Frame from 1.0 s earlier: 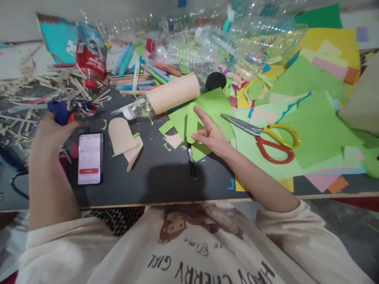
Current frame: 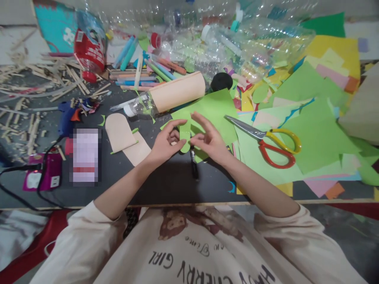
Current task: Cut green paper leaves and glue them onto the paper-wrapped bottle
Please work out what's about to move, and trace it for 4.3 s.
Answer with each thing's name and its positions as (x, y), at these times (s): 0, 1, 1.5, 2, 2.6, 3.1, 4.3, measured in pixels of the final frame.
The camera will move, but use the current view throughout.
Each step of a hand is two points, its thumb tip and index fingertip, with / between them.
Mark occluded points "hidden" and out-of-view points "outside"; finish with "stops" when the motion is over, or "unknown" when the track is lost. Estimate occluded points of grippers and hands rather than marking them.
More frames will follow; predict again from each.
rounded green paper strip: (185, 135) (168, 121) (183, 137) (187, 141) stops
rounded green paper strip: hidden hidden (197, 118) (192, 128) (190, 130) (189, 131) (188, 133)
left hand: (188, 141)/(187, 123) (176, 129)/(166, 111) (186, 141)/(182, 121) (190, 147)/(188, 125) stops
right hand: (193, 137)/(193, 116) (175, 126)/(176, 125) (201, 120)/(204, 116) (195, 128)/(195, 127) (194, 132)/(190, 130) (193, 132)/(190, 130) (192, 134)/(187, 133)

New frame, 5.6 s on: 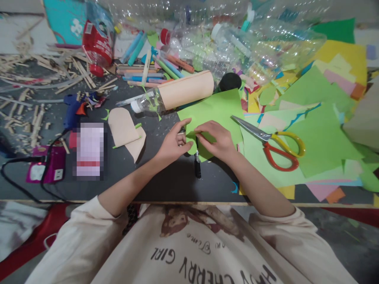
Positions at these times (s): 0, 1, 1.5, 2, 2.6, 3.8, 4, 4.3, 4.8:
rounded green paper strip: (191, 139) (187, 124) (190, 132) (193, 137) (192, 134) (190, 139) stops
rounded green paper strip: (192, 132) (185, 120) (190, 131) (192, 135) (192, 132) (191, 137) stops
left hand: (196, 144)/(193, 121) (184, 142)/(172, 113) (161, 116)/(180, 128) (190, 132)/(186, 131) (188, 129)/(182, 130) (195, 138)/(188, 139) stops

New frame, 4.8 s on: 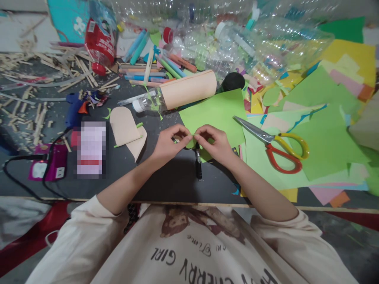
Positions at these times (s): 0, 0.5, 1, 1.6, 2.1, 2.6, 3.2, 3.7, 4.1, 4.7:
left hand: (194, 136)/(189, 139) (193, 137)/(188, 139) (194, 136)/(183, 127) (195, 138)/(183, 125) (187, 129)/(178, 122) (188, 128)/(184, 125) (194, 136)/(191, 141) (193, 136)/(191, 141) (192, 136)/(191, 141) (190, 132)/(186, 139)
right hand: (194, 137)/(195, 140) (193, 137)/(196, 139) (193, 137)/(197, 139) (193, 136)/(198, 138) (195, 135)/(200, 137) (194, 138)/(199, 140) (194, 137)/(197, 141) (194, 137)/(197, 141) (197, 135)/(199, 140) (201, 128)/(204, 138)

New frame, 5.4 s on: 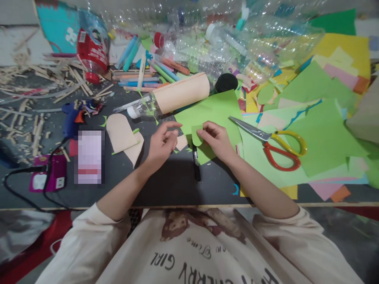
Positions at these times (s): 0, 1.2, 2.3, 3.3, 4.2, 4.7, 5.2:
rounded green paper strip: (197, 136) (193, 137) (189, 143) stops
rounded green paper strip: (197, 134) (194, 134) (189, 137) (189, 139) (186, 139) (191, 134) (189, 131)
left hand: (180, 131)/(180, 127) (181, 132)/(177, 126) (188, 137)/(185, 125) (186, 138)/(189, 136) (191, 139)/(185, 139) (190, 138)/(185, 140) (190, 137)/(182, 142)
right hand: (195, 130)/(204, 137) (192, 132)/(201, 137) (187, 140)/(197, 143) (185, 147)/(199, 148) (187, 146)/(189, 136) (186, 143)/(193, 139) (186, 140)/(196, 143)

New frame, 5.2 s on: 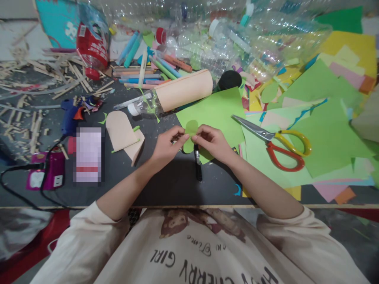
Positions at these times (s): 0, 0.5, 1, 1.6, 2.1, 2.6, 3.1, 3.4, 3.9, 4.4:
left hand: (193, 135)/(184, 141) (191, 133)/(185, 143) (186, 134)/(184, 146) (188, 136)/(181, 146) (187, 135)/(184, 146) (187, 136)/(183, 145) (188, 136)/(183, 144) (191, 135)/(183, 141) (195, 139)/(185, 136) (191, 141)/(185, 129)
right hand: (188, 138)/(197, 141) (191, 137)/(200, 141) (190, 138)/(200, 143) (195, 130)/(198, 145) (189, 138)/(200, 142) (192, 134)/(198, 143) (190, 137)/(199, 142) (190, 138)/(199, 142) (195, 135)/(193, 144) (189, 139)/(198, 132)

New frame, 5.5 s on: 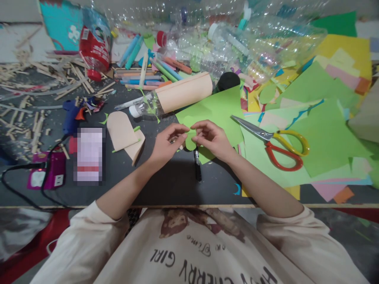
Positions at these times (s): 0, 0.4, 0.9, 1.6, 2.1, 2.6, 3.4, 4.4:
rounded green paper strip: (191, 136) (185, 123) (188, 127) (192, 133) (192, 133) (194, 132) (195, 132) (191, 130)
left hand: (190, 134)/(187, 134) (186, 131)/(183, 131) (189, 137)/(186, 134) (193, 137)/(187, 138) (192, 136)/(184, 138) (195, 141)/(186, 133) (195, 138)/(179, 148) (188, 137)/(184, 146)
right hand: (191, 139)/(192, 130) (187, 144)/(186, 127) (189, 143)/(190, 132) (189, 139)/(196, 138) (188, 141)/(197, 137) (192, 134)/(200, 135) (193, 133)/(204, 137) (190, 136)/(199, 140)

